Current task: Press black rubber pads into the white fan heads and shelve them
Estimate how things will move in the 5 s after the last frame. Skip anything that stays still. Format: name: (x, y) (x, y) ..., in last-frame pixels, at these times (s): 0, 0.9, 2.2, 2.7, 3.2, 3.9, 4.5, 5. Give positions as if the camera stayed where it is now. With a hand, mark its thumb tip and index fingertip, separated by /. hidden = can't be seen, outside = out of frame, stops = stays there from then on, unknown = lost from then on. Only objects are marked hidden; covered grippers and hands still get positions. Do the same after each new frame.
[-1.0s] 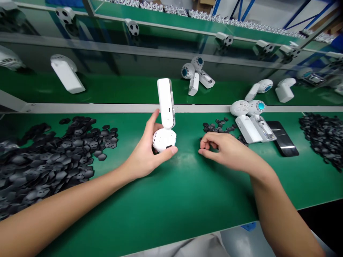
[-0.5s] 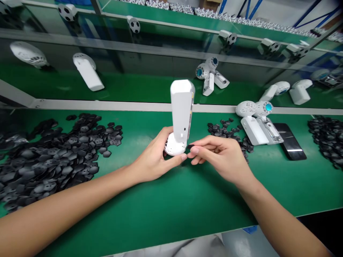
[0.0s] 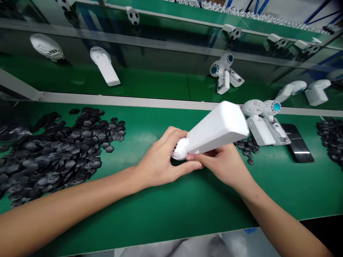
white handheld fan: (206, 133) (188, 98) (263, 75) stops
white handheld fan: (257, 122) (257, 122) (200, 128) (196, 193) (198, 204) (177, 142) (172, 145) (171, 149)
left hand: (197, 166)/(194, 138) (186, 133)/(187, 117) (216, 126)/(210, 116) (208, 170)/(207, 214) (215, 188)/(205, 226) (179, 126)/(194, 153) (189, 138)/(186, 134) (183, 126)/(180, 122)
right hand: (187, 158)/(191, 157) (204, 138)/(199, 147) (232, 132)/(213, 129) (302, 180)/(209, 161) (261, 170)/(209, 189) (217, 121)/(214, 122) (205, 129)/(200, 129) (203, 130)/(198, 131)

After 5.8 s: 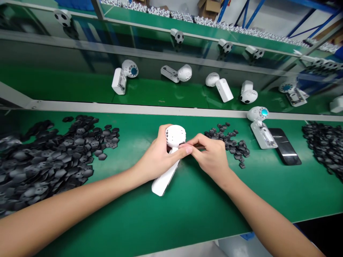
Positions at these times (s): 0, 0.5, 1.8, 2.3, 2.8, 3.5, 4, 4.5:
white handheld fan: (169, 158) (168, 161) (160, 154) (161, 154) (161, 156) (176, 146) (177, 149) (175, 143)
black rubber pad: hidden hidden (195, 138) (193, 139) (192, 136) (191, 154) hidden hidden
left hand: (190, 150)/(177, 131) (190, 148)/(177, 134) (180, 139)/(172, 128) (178, 136)/(173, 125) (178, 133)/(174, 129) (191, 169)/(186, 127) (190, 165)/(187, 129) (191, 154)/(183, 134)
right hand: (183, 145)/(186, 149) (184, 145)/(186, 150) (201, 135)/(196, 133) (197, 136)/(196, 139) (196, 135)/(193, 140) (185, 159)/(191, 161) (186, 157)/(190, 164) (222, 131)/(214, 143)

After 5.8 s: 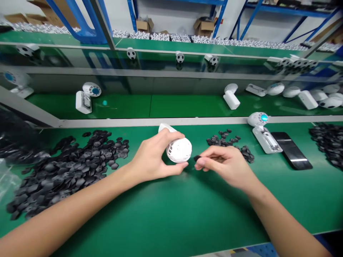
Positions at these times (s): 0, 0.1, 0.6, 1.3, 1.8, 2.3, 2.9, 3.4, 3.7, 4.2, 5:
white handheld fan: (176, 146) (176, 148) (177, 143) (175, 145) (170, 142) (171, 138) (171, 135) (176, 138) (176, 142) (171, 139) (166, 134)
black rubber pad: (197, 158) (192, 162) (187, 158) hidden hidden hidden hidden hidden hidden hidden hidden
left hand: (183, 162)/(182, 138) (183, 165)/(183, 142) (190, 171)/(182, 138) (185, 163)/(181, 143) (179, 155)/(176, 138) (183, 167)/(179, 148) (192, 174)/(186, 151) (193, 178)/(187, 156) (192, 178)/(187, 161) (177, 160)/(179, 155) (181, 164)/(177, 146)
right hand: (197, 160)/(197, 162) (192, 165)/(194, 167) (183, 162)/(190, 165) (212, 140)/(206, 145) (210, 137)/(209, 141) (188, 161)/(188, 162) (181, 166)/(184, 167) (179, 169)/(184, 171) (178, 170)/(184, 175) (214, 138)/(211, 139) (187, 157)/(184, 155)

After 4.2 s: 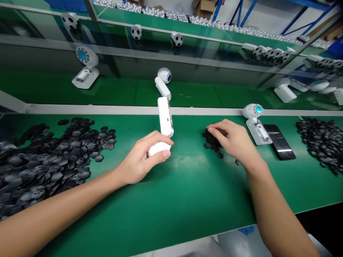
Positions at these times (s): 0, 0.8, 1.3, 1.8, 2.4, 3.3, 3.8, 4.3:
white handheld fan: (163, 128) (155, 124) (172, 137) (182, 147) (217, 154) (214, 84) stops
white handheld fan: (257, 125) (257, 125) (257, 125) (257, 125) (257, 125) (188, 125) (160, 147) (165, 159)
left hand: (170, 152)/(171, 147) (174, 156)/(170, 137) (180, 165)/(178, 143) (181, 167)/(181, 146) (173, 174)/(174, 160) (196, 116)/(194, 113) (170, 130)/(172, 151) (177, 135)/(173, 134)
right hand: (209, 129)/(205, 130) (181, 149)/(177, 147) (171, 160)/(177, 161) (178, 161)/(182, 167) (209, 148)/(207, 120) (195, 138)/(199, 109) (206, 147)/(209, 149) (191, 150)/(190, 151)

